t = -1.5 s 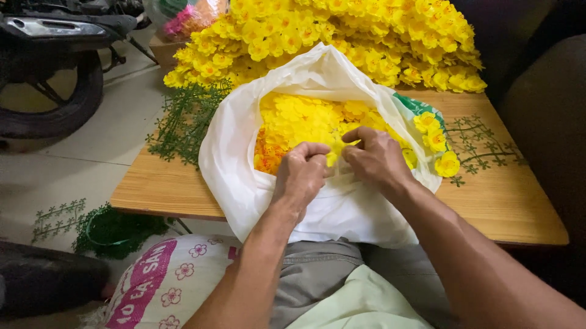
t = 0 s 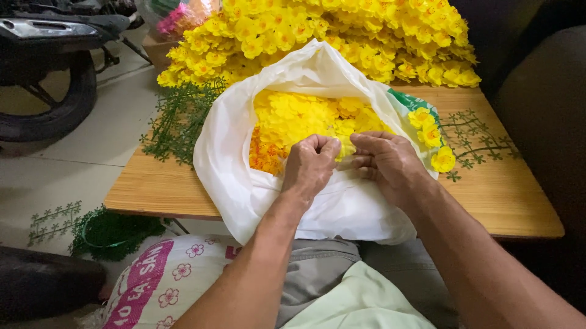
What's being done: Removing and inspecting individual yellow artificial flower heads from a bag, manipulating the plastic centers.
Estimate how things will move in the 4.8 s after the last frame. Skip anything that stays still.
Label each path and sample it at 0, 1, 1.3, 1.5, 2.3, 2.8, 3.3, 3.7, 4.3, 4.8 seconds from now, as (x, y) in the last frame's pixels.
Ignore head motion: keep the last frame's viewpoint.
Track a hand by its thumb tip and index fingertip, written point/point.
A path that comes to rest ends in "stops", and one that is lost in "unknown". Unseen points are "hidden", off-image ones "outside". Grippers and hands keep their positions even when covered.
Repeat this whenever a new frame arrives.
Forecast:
yellow artificial flower head: (344, 149) (342, 143) (341, 144) (338, 146) (342, 147) (341, 149) (339, 149) (323, 155) (315, 148) (324, 149)
left hand: (337, 140)/(338, 148) (335, 148)/(337, 139) (335, 149)/(338, 137) (338, 137)/(338, 139) (338, 137)/(337, 145) (340, 141)/(342, 149) (332, 146)/(337, 139) (316, 156)/(325, 147) (306, 121)/(315, 137) (319, 144)/(323, 148)
right hand: (350, 140)/(357, 138) (346, 146)/(350, 143) (345, 148)/(347, 144) (345, 149)/(348, 145) (345, 148)/(348, 144) (344, 151)/(347, 146) (339, 154)/(344, 144) (323, 141)/(327, 128) (327, 137)/(326, 136) (329, 129)/(336, 126)

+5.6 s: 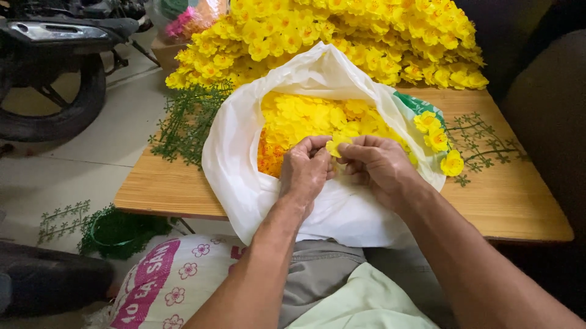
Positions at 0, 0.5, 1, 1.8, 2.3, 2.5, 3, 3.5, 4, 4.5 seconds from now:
left hand: (329, 152)/(332, 140) (329, 154)/(332, 143) (332, 150)/(334, 147) (346, 132)/(338, 146) (332, 151)/(332, 145) (332, 151)/(333, 144) (330, 153)/(333, 145) (316, 131)/(333, 146) (339, 140)/(333, 151) (338, 140)/(335, 151)
right hand: (339, 149)/(346, 151) (356, 135)/(361, 131) (345, 149)/(352, 138) (344, 154)/(345, 144) (348, 151)/(353, 145) (341, 158)/(345, 149) (342, 155)/(345, 150) (341, 157)/(343, 152) stops

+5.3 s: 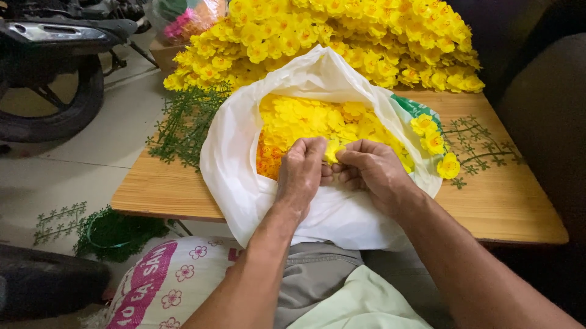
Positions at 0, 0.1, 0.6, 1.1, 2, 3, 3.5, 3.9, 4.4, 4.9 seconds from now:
green plastic sprig with yellow flowers: (445, 146) (445, 146) (445, 146) (445, 146) (471, 130) (417, 138) stops
yellow artificial flower head: (332, 152) (331, 151) (334, 146) (396, 143) (428, 111) (421, 164) stops
left hand: (323, 139)/(327, 150) (308, 127)/(325, 145) (328, 144)/(324, 142) (392, 138)/(382, 146) (437, 122)/(443, 135) (413, 158)/(394, 150) (415, 164)/(398, 151) (411, 161)/(399, 152) (417, 166)/(406, 152) (416, 163)/(413, 158)
right hand: (337, 157)/(338, 155) (339, 157)/(340, 155) (349, 151)/(345, 147) (392, 149)/(389, 150) (511, 146)/(507, 153) (429, 164)/(434, 165) (428, 164)/(435, 166) (424, 163)/(433, 167) (426, 163)/(431, 165) (429, 161)/(431, 164)

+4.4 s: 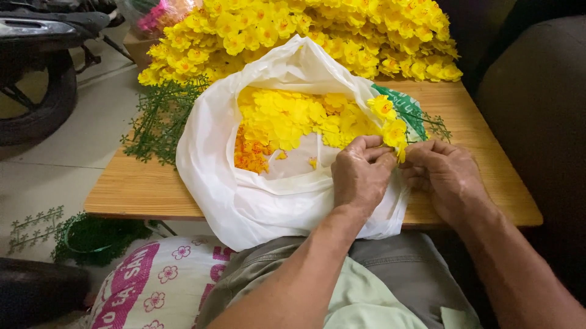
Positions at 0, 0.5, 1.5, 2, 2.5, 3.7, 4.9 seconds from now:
left hand: (396, 155)/(386, 141) (395, 152)/(392, 147) (388, 147)/(381, 142) (384, 150)/(380, 139) (392, 148)/(380, 141) (402, 146)/(390, 148) (396, 164)/(396, 165)

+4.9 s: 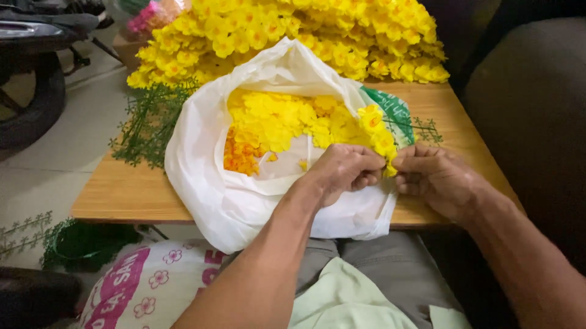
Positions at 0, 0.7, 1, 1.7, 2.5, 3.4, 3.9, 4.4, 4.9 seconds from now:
green plastic sprig with yellow flowers: (387, 135) (384, 132) (388, 129) (392, 134) (393, 132) stops
yellow artificial flower head: (391, 164) (384, 164) (384, 157) (382, 158) (386, 150) (398, 146) (389, 154) (394, 155) (394, 155)
left hand: (384, 166)/(385, 167) (385, 162)/(379, 155) (382, 159)/(381, 156) (379, 161)/(380, 155) (375, 161)/(383, 158) (371, 147)/(372, 156) (297, 162)/(301, 165) (292, 159)/(294, 153) (274, 144)/(279, 140)
right hand: (397, 164)/(395, 160) (387, 164)/(387, 162) (387, 161)/(382, 157) (384, 166)/(380, 163) (384, 161)/(385, 164) (405, 152)/(406, 151) (410, 141)/(410, 149) (368, 165)/(371, 159) (384, 150)/(380, 156)

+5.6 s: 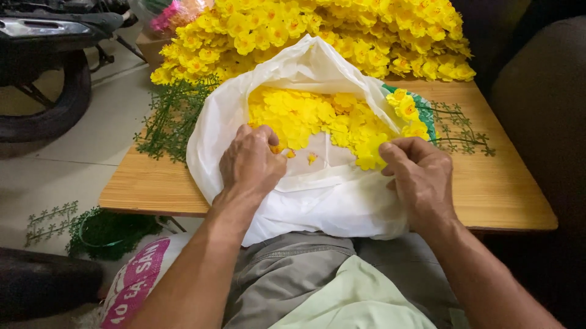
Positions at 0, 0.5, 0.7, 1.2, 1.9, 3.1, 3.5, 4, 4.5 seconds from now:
yellow artificial flower head: hidden (370, 154) (356, 146) (343, 151) (341, 152) (322, 150) (304, 145) (297, 148) (309, 147)
left hand: (278, 157)/(275, 140) (311, 156)/(319, 160) (326, 145)/(329, 148) (339, 148)/(343, 147) (337, 150)/(341, 144) (316, 154)/(321, 141) (298, 146)/(301, 135) (287, 147)/(294, 141) (303, 144)/(306, 140)
right hand: (383, 142)/(382, 147) (372, 151)/(371, 153) (361, 150)/(360, 148) (343, 151)/(347, 150) (344, 152)/(347, 150) (354, 154)/(359, 148) (320, 153)/(319, 148) (304, 147)/(305, 146) (328, 132)/(340, 132)

